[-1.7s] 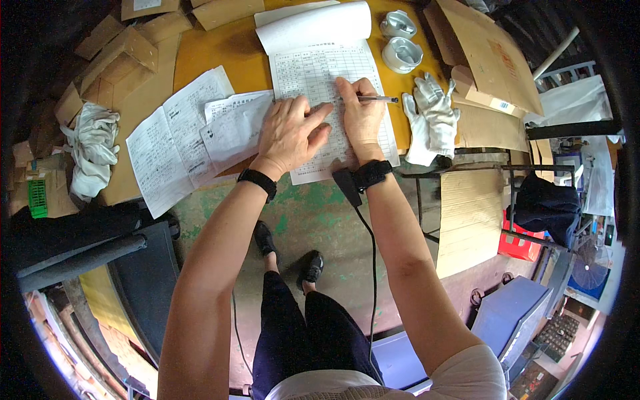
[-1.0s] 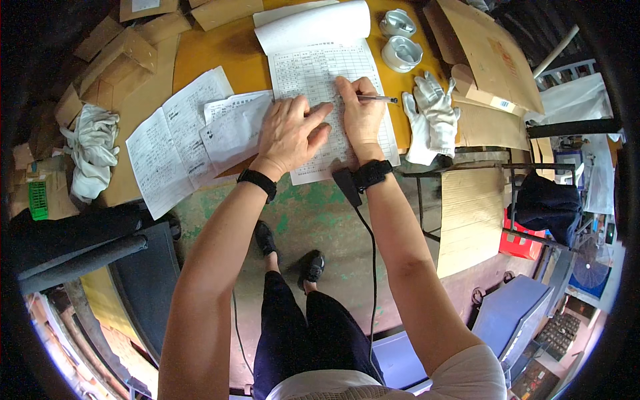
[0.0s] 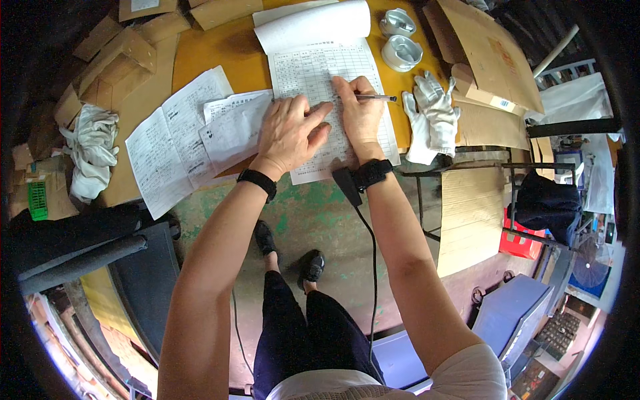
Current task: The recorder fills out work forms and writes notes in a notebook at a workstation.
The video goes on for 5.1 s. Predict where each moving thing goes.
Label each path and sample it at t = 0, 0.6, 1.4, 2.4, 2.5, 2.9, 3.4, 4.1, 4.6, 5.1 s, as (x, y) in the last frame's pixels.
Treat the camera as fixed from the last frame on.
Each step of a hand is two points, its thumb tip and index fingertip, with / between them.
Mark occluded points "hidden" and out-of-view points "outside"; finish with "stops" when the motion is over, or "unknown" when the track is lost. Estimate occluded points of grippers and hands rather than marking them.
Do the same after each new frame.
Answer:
black ballpoint pen: (366, 97) (369, 98) (366, 98) (394, 104) (378, 95) (371, 99) stops
right hand: (337, 82)/(346, 96) (338, 81)/(347, 97) (337, 82)/(346, 96) (378, 80)/(370, 95) (360, 71)/(352, 88) (341, 81)/(347, 95) stops

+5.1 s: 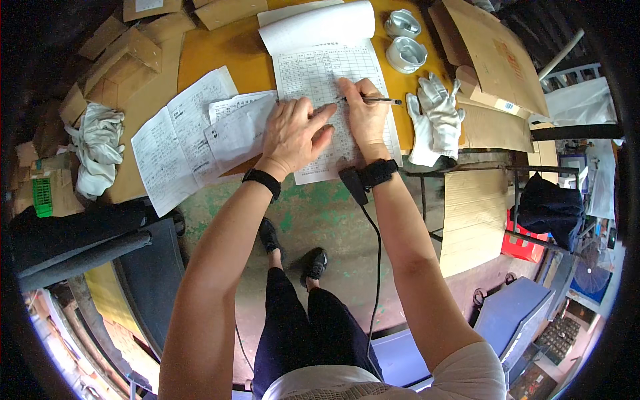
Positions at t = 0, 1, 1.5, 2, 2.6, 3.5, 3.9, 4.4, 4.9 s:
black ballpoint pen: (371, 100) (389, 229) (422, 260) (411, 228) (364, 132) (436, 269) (461, 276) (415, 267) (389, 265)
left hand: (328, 130)/(333, 110) (325, 131)/(331, 114) (323, 126)/(318, 101) (298, 238)/(302, 227) (244, 281)/(247, 260) (325, 282)/(337, 246) (341, 270)/(348, 232) (357, 287)/(356, 272) (347, 295)/(348, 289)
right hand: (342, 83)/(351, 97) (360, 212)/(362, 211) (401, 236)/(399, 243) (384, 209)/(382, 204) (352, 127)/(341, 126) (410, 268)/(407, 256) (462, 260)/(454, 270) (402, 265)/(419, 274) (414, 274)/(406, 247)

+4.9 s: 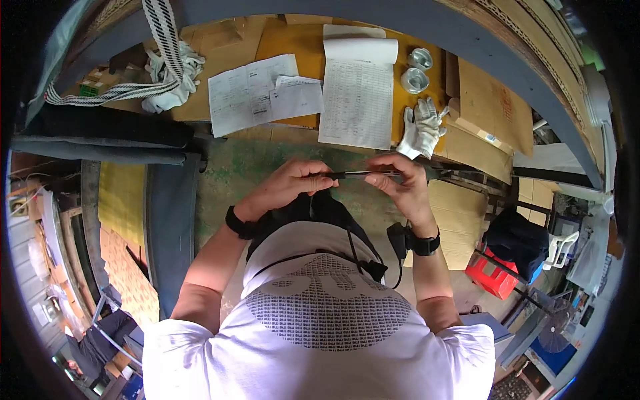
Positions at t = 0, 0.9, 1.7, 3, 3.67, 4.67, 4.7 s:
black ballpoint pen: (358, 174) (345, 189) (333, 98) (297, 67) hidden hidden hidden
left hand: (334, 183)/(334, 188) (317, 161)/(311, 189) (306, 108)/(304, 143) (236, 121)/(234, 131) (276, 107)/(268, 103) (295, 81)/(290, 73) (297, 82)/(293, 75)
right hand: (368, 178)/(368, 167) (348, 190)/(356, 180) (336, 148)/(345, 145) (328, 95)/(332, 94) (309, 110)/(330, 100) (316, 116)/(326, 109) (319, 116)/(328, 109)

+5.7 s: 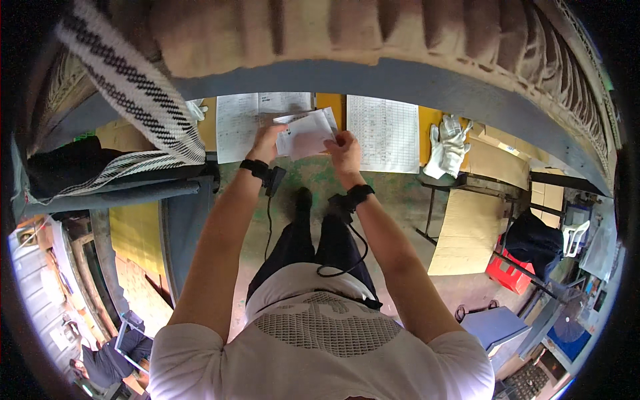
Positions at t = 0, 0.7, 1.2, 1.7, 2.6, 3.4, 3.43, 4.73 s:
bunch of small paper slips: (306, 133) (306, 130) (306, 133) (298, 141) (302, 146) (314, 139) (312, 139) (416, 212)
left hand: (286, 122)/(294, 119) (282, 125)/(288, 125) (279, 129)/(287, 128) (277, 137)/(284, 133) (289, 142)/(296, 138) (294, 140)/(296, 131) (294, 139)/(295, 131) (333, 43)/(337, 44)
right hand: (329, 140)/(338, 140) (329, 132)/(340, 135) (329, 128)/(331, 135) (347, 128)/(349, 125) (323, 145)/(339, 125) (327, 150)/(325, 139) (326, 149)/(323, 137) (421, 219)/(420, 218)

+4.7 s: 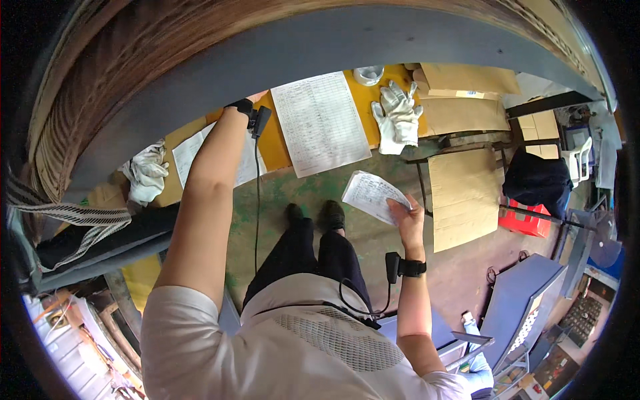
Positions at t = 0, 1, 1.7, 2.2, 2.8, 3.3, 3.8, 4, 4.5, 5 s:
pad of printed work forms: (318, 118) (318, 118) (318, 118) (317, 122) (319, 109) (322, 117) (325, 126) (326, 129) (315, 121) (312, 136)
bunch of small paper slips: (375, 197) (373, 187) (368, 186) (368, 186) (375, 184) (388, 189) (383, 186) (366, 193) (331, 171) (336, 163)
left hand: (251, 64)/(258, 62) (256, 96)/(253, 93) (274, 101)/(265, 91) (317, 182)/(319, 152) (304, 130)/(304, 122) (248, 87)/(246, 86) (260, 103)/(257, 98) (296, 146)/(300, 133) (303, 151)/(297, 132) (263, 91)/(256, 90)
right hand: (389, 201)/(388, 199) (378, 190)/(377, 187) (385, 190)/(384, 188) (384, 189)/(383, 187) (390, 189)/(389, 186) (402, 195)/(401, 191) (397, 192)/(396, 189) (381, 192)/(381, 186) (346, 176)/(341, 168) (347, 172)/(344, 162)

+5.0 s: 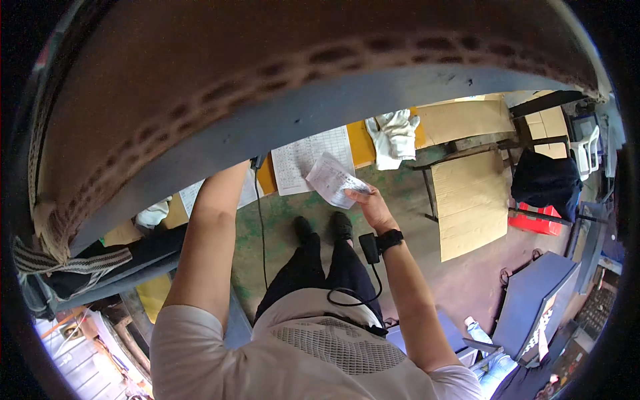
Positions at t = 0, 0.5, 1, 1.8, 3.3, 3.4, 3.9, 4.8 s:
pad of printed work forms: (308, 156) (308, 156) (307, 144) (304, 128) (321, 125) (338, 121) (328, 117) (308, 110)
bunch of small paper slips: (336, 181) (335, 177) (335, 172) (360, 175) (382, 206) (383, 205) (382, 202) (381, 198)
left hand: (261, 111)/(255, 109) (299, 165)/(291, 139) (301, 193)/(300, 170) (296, 132)/(292, 131) (279, 129)/(275, 126) (276, 126)/(271, 123) (286, 114)/(275, 105) (309, 133)/(295, 114)
right hand: (347, 191)/(344, 180) (345, 184)/(343, 180) (343, 173)/(339, 167) (370, 185)/(367, 175) (393, 219)/(390, 209) (395, 218)/(391, 209) (393, 218)/(390, 209) (396, 212)/(393, 201)

